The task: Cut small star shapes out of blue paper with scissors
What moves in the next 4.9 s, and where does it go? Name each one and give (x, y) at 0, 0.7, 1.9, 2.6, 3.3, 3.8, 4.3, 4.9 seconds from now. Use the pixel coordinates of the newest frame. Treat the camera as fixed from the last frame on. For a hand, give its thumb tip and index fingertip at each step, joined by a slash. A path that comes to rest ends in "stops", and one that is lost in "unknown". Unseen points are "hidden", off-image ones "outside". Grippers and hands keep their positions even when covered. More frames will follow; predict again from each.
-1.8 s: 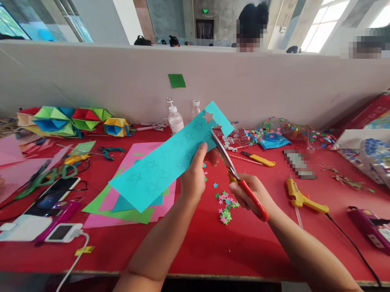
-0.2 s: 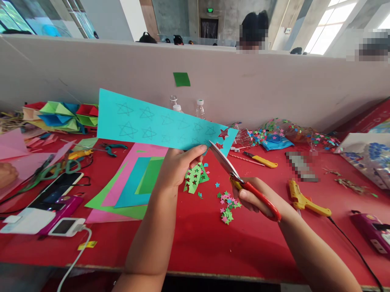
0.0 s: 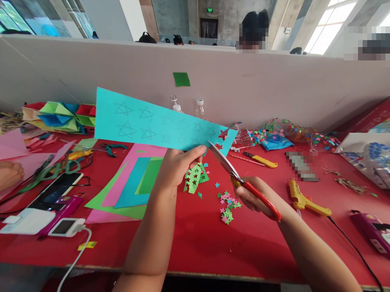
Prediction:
blue paper strip with drawn stars: (163, 127) (163, 122) (170, 143) (172, 143) (173, 144) (171, 134) (189, 104) (199, 95)
left hand: (204, 147)/(197, 158) (202, 150)/(194, 158) (214, 143)/(210, 162) (214, 144)/(208, 163) (215, 143)/(210, 163) (211, 144)/(204, 161) (207, 137)/(206, 141) (201, 140)/(202, 145)
right hand: (234, 190)/(243, 199) (232, 194)/(246, 198) (238, 186)/(237, 199) (236, 182)/(242, 199) (231, 184)/(243, 197) (236, 186)/(247, 199) (225, 185)/(240, 195) (233, 193)/(244, 198)

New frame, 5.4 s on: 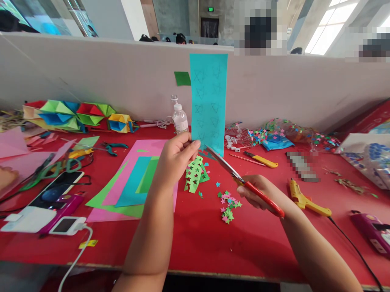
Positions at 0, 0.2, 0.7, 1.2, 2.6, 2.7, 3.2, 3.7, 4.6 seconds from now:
blue paper strip with drawn stars: (208, 104) (209, 104) (213, 109) (210, 108) (205, 96) (201, 96) (196, 95) (194, 101) (242, 105)
left hand: (201, 142)/(198, 149) (202, 142)/(198, 150) (200, 143)/(194, 152) (200, 143)/(194, 151) (212, 140)/(207, 136) (213, 139)/(207, 136) (215, 140)/(209, 137) (215, 139)/(209, 135) (200, 132)/(187, 120)
right hand: (233, 191)/(246, 197) (233, 191)/(247, 196) (232, 192)/(246, 197) (231, 195)/(244, 199) (241, 187)/(244, 198) (242, 186)/(243, 198) (242, 185)/(242, 199) (231, 185)/(243, 196) (231, 190)/(245, 202)

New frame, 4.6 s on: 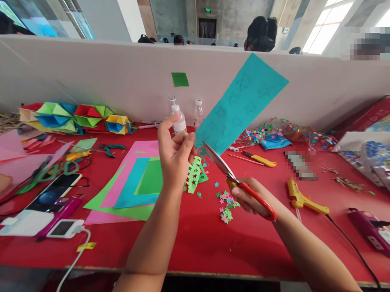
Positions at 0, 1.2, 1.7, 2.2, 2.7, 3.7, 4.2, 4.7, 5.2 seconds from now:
blue paper strip with drawn stars: (238, 105) (259, 133) (261, 147) (250, 156) (249, 157) (243, 156) (251, 131) (246, 116) (243, 114)
left hand: (196, 133)/(183, 121) (205, 143)/(202, 152) (204, 142)/(204, 147) (202, 144)/(202, 150) (202, 142)/(203, 149) (201, 144)/(201, 150) (204, 144)/(202, 147) (209, 142)/(207, 148) (209, 142)/(208, 149)
right hand: (228, 190)/(242, 201) (232, 187)/(241, 198) (231, 189)/(242, 198) (231, 190)/(244, 196) (231, 191)/(244, 196) (233, 191)/(247, 197) (236, 189)/(243, 201) (234, 185)/(240, 200) (227, 184)/(237, 197)

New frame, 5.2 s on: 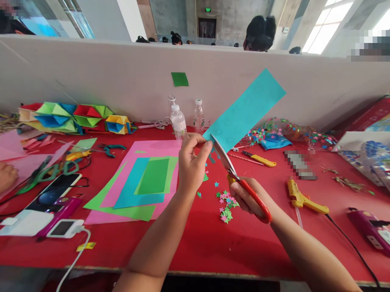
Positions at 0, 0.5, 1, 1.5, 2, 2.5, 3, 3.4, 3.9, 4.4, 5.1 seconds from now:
blue paper strip with drawn stars: (243, 114) (245, 112) (251, 120) (246, 123) (239, 153) (245, 155) (237, 159) (219, 158) (214, 160) stops
left hand: (209, 142)/(207, 149) (209, 142)/(208, 146) (208, 143)/(207, 147) (206, 144)/(205, 148) (199, 153)/(197, 157) (208, 142)/(208, 144) (209, 140)/(208, 141) (201, 142)/(200, 147) (201, 144)/(200, 151) stops
right hand: (227, 183)/(237, 197) (225, 186)/(240, 196) (234, 185)/(243, 199) (230, 185)/(241, 198) (232, 189)/(244, 199) (229, 181)/(230, 197) (227, 184)/(227, 197) (230, 187)/(238, 198) (226, 189)/(240, 197) stops

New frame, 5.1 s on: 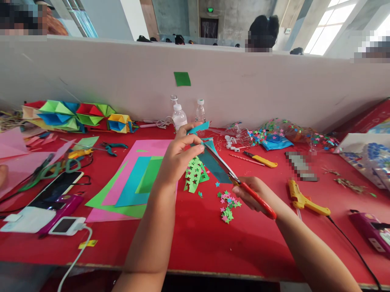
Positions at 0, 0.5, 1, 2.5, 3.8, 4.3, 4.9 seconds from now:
blue paper strip with drawn stars: (214, 161) (216, 164) (230, 158) (249, 156) (250, 166) (247, 167) (235, 174)
red-handled scissors: (237, 180) (238, 179) (238, 176) (240, 177) (276, 171) (274, 168) (261, 169)
left hand: (202, 146)/(201, 153) (202, 144)/(203, 153) (209, 142)/(209, 149) (207, 146)/(207, 155) (225, 202)/(223, 207) (238, 209)/(231, 185) (224, 178)/(227, 178)
right hand: (226, 191)/(243, 196) (229, 191)/(243, 198) (234, 186)/(243, 198) (229, 189)/(244, 196) (258, 168)/(265, 170) (256, 168)/(260, 170) (244, 174)/(249, 174)

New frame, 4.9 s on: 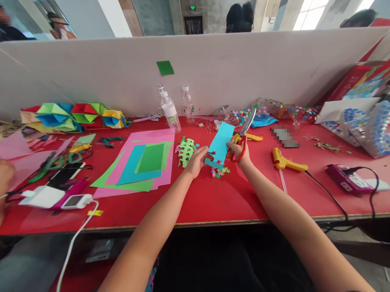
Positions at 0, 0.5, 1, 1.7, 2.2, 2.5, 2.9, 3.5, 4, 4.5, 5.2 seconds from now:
blue paper strip with drawn stars: (220, 144) (219, 146) (215, 145) (180, 126) (182, 121) (184, 123) (186, 121) (190, 123) (190, 125) (186, 124) (180, 131)
red-handled scissors: (242, 136) (240, 135) (235, 131) (222, 160) (221, 159) (221, 160) (221, 161) stops
left hand: (209, 146)/(214, 149) (214, 154)/(216, 153) (219, 157)/(218, 159) (198, 141)/(195, 143) (199, 143)/(197, 145) (200, 144)/(197, 146) (198, 144)/(197, 146) (196, 146)/(195, 147) (196, 146)/(196, 147) (198, 144)/(197, 147) (201, 144)/(199, 148)
right hand: (227, 143)/(232, 143) (225, 144)/(231, 143) (220, 143)/(226, 143) (215, 167)/(226, 170) (215, 166)/(228, 171) (215, 164)/(224, 175) (215, 165)/(226, 175) (216, 168)/(227, 176) (215, 169)/(227, 175) (213, 164)/(222, 175) (211, 165)/(220, 177)

